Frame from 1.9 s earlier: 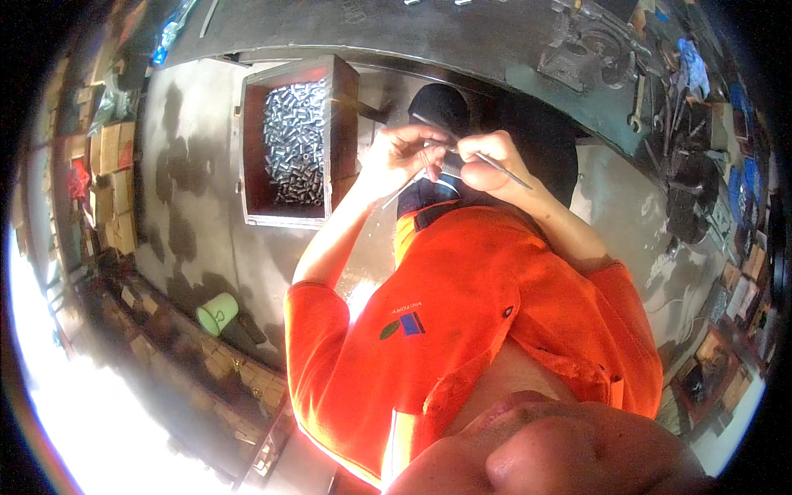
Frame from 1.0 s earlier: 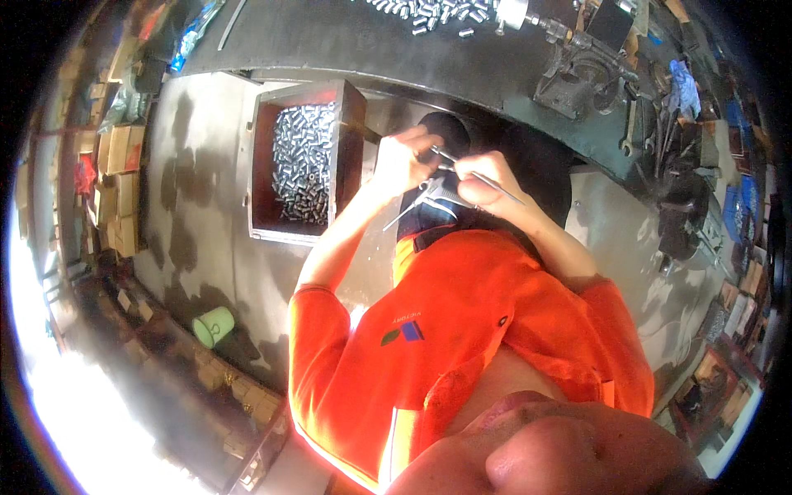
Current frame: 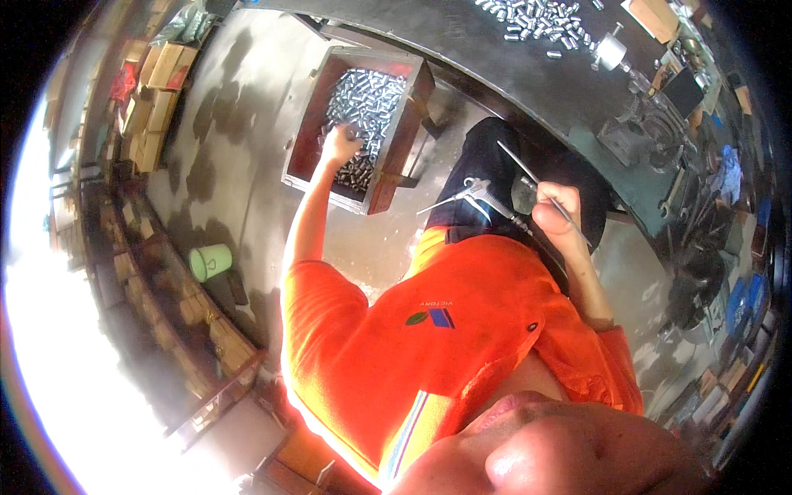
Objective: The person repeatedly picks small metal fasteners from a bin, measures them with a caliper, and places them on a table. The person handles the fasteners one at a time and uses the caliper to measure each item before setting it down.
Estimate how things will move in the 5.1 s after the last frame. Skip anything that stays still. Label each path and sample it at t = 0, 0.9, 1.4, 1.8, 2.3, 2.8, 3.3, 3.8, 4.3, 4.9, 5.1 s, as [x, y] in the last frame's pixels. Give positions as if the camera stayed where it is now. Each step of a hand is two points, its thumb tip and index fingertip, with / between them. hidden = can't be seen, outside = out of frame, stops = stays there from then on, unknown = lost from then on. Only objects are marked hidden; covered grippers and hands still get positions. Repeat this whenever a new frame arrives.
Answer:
long thin metal rod: [544, 191] [539, 199] [528, 190] [525, 189] [525, 191] [537, 189] [529, 203] [560, 178] [550, 176] [556, 173] [541, 174]
short metal plug gauge: [528, 183] [520, 186] [508, 181] [505, 175] [508, 181] [517, 177] [510, 197] [543, 169] [534, 162] [530, 160] [527, 164]
small silver fastener: hidden hidden [451, 141] [487, 168] [499, 176] [493, 156] [467, 145] [500, 100] hidden hidden hidden
left hand: [360, 141]/[359, 132] [367, 133]/[357, 133] [440, 136]/[453, 137] [483, 152]/[487, 171] [501, 171]/[506, 168] [500, 163]/[501, 159] [471, 150]/[475, 138] [501, 103]/[506, 89] [536, 96]/[530, 104] [512, 131]/[519, 137] [497, 131]/[507, 130]
right hand: [537, 209]/[554, 210] [524, 209]/[538, 211] [514, 207]/[531, 209] [512, 203]/[527, 206] [509, 205]/[524, 205] [519, 198]/[533, 204] [522, 222]/[538, 226] [550, 193]/[565, 200] [537, 188]/[554, 194] [541, 183]/[555, 193] [532, 186]/[546, 194]

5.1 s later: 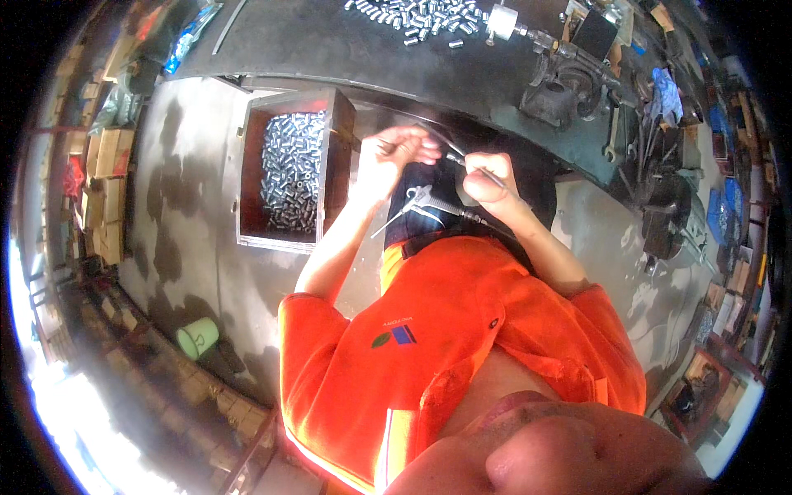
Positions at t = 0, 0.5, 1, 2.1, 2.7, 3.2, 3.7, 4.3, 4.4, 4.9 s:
long thin metal rod: [473, 163] [474, 165] [452, 154] [456, 171] [463, 189] [464, 182] [469, 180] [455, 190] [455, 190] [456, 182]
short metal plug gauge: [457, 158] [466, 168] [473, 167] hidden [444, 192] [448, 184] [452, 181] [432, 186] [433, 187] [440, 188]
left hand: [418, 137]/[427, 133] [449, 153]/[464, 163] [441, 168]/[457, 163] [435, 171]/[438, 176] [411, 193]/[415, 189] [316, 180]/[312, 170] [304, 161]/[310, 156] [419, 173]/[422, 181] [421, 178]/[424, 178] [434, 176]/[437, 177]
right hand: [468, 178]/[484, 181] [475, 182]/[487, 187] [479, 180]/[495, 183] [453, 187]/[465, 187] [464, 204]/[478, 201] [468, 199]/[482, 197] [468, 197]/[482, 194] [447, 207]/[461, 203] [447, 206]/[459, 203] [445, 200]/[455, 201]

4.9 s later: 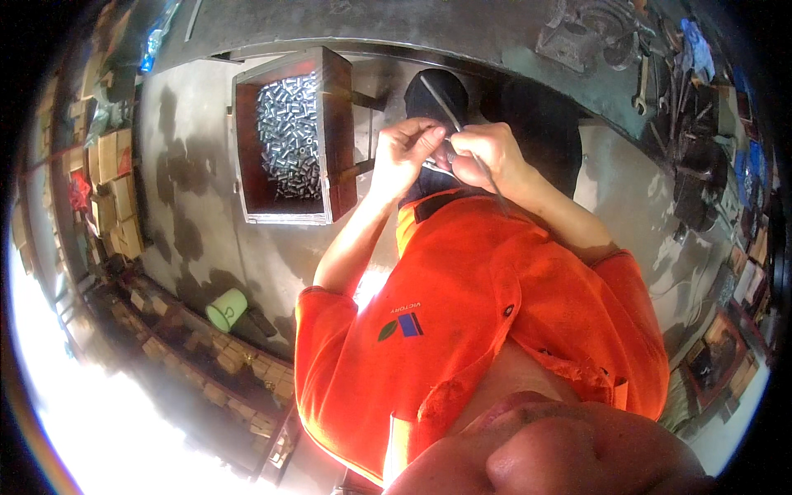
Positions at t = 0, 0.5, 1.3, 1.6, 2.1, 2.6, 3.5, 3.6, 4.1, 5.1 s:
long thin metal rod: [468, 139] [490, 141] [477, 134] [518, 107] [498, 100] [496, 116] [497, 121] [493, 123] [483, 132] [474, 137]
short metal plug gauge: [449, 147] [478, 145] [446, 130] [496, 105] [485, 109] [476, 114] [482, 121] [478, 122] [463, 133] [452, 134]
small silver fastener: [442, 140] [392, 120] [427, 111] outside hidden hidden hidden hidden hidden hidden
small silver fastener: hidden hidden hidden hidden hidden hidden hidden hidden [407, 126] [435, 131]
left hand: [442, 133]/[446, 133] [401, 121]/[398, 110] [428, 118]/[430, 102] outside [475, 96]/[478, 97] [441, 113]/[452, 110] [314, 155]/[308, 148] [304, 142]/[304, 140] [396, 126]/[400, 120] [445, 143]/[443, 129]
right hand: [457, 160]/[468, 160] [498, 170]/[518, 167] [466, 149]/[482, 149] [514, 130]/[534, 134] [494, 114]/[509, 123] [500, 126]/[519, 130] [500, 135]/[518, 139] [494, 137]/[512, 141] [484, 154]/[500, 151] [465, 155]/[480, 153]

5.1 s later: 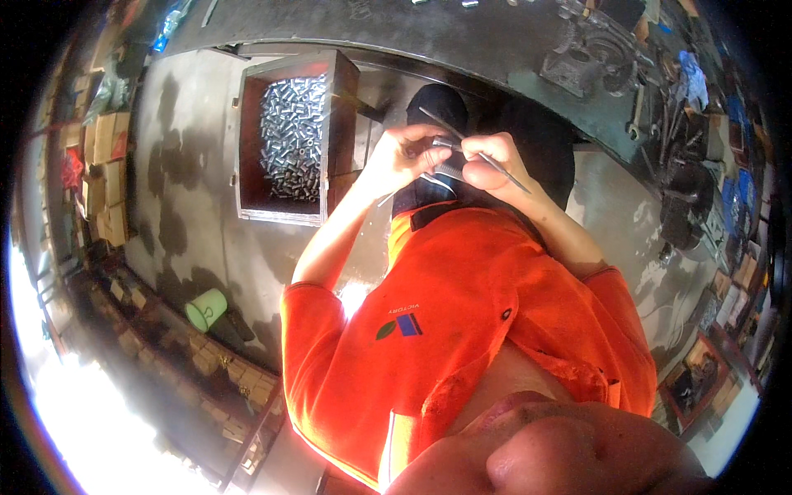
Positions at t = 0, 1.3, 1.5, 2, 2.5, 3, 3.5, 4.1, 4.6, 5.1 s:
long thin metal rod: [476, 150] [474, 159] [477, 164] [497, 159] [508, 156] [524, 143] [542, 149] [541, 139] [492, 150] [475, 142]
short metal plug gauge: [455, 146] [449, 159] [452, 161] [469, 157] [507, 174] [536, 149] [553, 150] [548, 143] [489, 159] [480, 147]
small silver fastener: [441, 141] [410, 130] [419, 128] [425, 124] [425, 118] [424, 110] [446, 139] [386, 116] [405, 130] [430, 140]
left hand: [449, 154]/[448, 141] [417, 134]/[418, 120] [423, 132]/[424, 119] [431, 133]/[432, 117] [399, 124]/[395, 112] [433, 121]/[436, 113] [465, 147]/[463, 149] [403, 124]/[403, 113] [412, 138]/[423, 108] [438, 141]/[452, 112]
right hand: [467, 166]/[481, 166] [466, 177]/[480, 177] [474, 178]/[484, 180] [487, 176]/[504, 176] [520, 197]/[542, 188] [555, 170]/[569, 173] [574, 170]/[584, 171] [571, 164]/[583, 166] [507, 176]/[523, 177] [454, 158]/[472, 159]

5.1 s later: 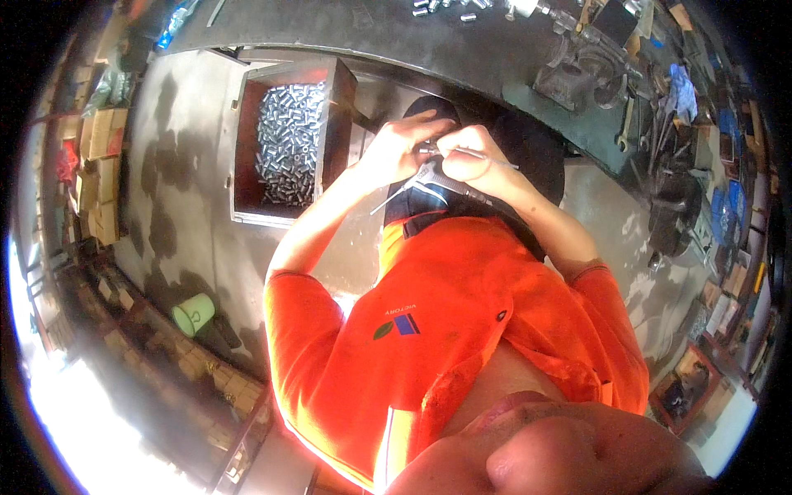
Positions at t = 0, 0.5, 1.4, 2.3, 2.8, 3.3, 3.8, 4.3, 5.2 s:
long thin metal rod: [468, 151] [487, 142] [512, 133] [495, 142] [496, 152] [480, 168] [471, 167] [478, 161] [483, 160]
short metal plug gauge: [473, 156] [465, 145] [514, 139] [487, 144] [483, 152] [457, 165] [446, 162] [456, 158] [457, 157]
small silver fastener: [424, 148] [405, 129] hidden hidden hidden hidden hidden hidden hidden
small silver fastener: hidden hidden hidden hidden hidden [398, 143] [431, 159] [422, 145] [402, 121]
left hand: [432, 151]/[446, 122] [425, 136]/[435, 106] outside [299, 169]/[292, 164] [293, 138]/[303, 132] [383, 138]/[403, 129] [423, 152]/[431, 153] [431, 157]/[434, 146] [412, 125]/[409, 108]
right hand: [448, 166]/[465, 167] [478, 157]/[494, 160] [524, 159]/[538, 166] [500, 165]/[515, 165] [500, 174]/[515, 173] [475, 189]/[491, 185] [461, 185]/[480, 181] [469, 181]/[487, 181] [471, 177]/[489, 179]

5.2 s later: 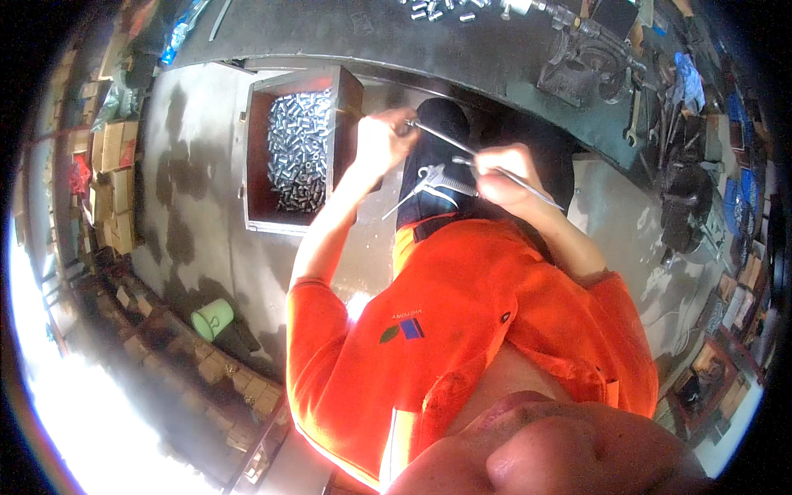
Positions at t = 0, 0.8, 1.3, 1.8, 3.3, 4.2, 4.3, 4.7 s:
long thin metal rod: [489, 162] [497, 166] [494, 168] [493, 171] [471, 170] [485, 181] [476, 176] [505, 137]
short metal plug gauge: [463, 161] [483, 165] [476, 168] [472, 169] [454, 168] [467, 186] [455, 178] [490, 136]
small silver fastener: hidden hidden hidden hidden [446, 165] [403, 149] [411, 151] [436, 87]
left hand: [419, 129]/[415, 112] [301, 115]/[298, 101] [315, 185]/[311, 172] [317, 181]/[310, 179] [445, 163]/[447, 158] [409, 152]/[409, 139] [417, 155]/[418, 141] [440, 90]/[438, 74]
right hand: [477, 180]/[496, 181] [494, 189]/[515, 185] [492, 192]/[511, 186] [490, 194]/[508, 188] [462, 185]/[470, 185] [484, 203]/[503, 203] [472, 195]/[486, 196] [502, 159]/[518, 165]

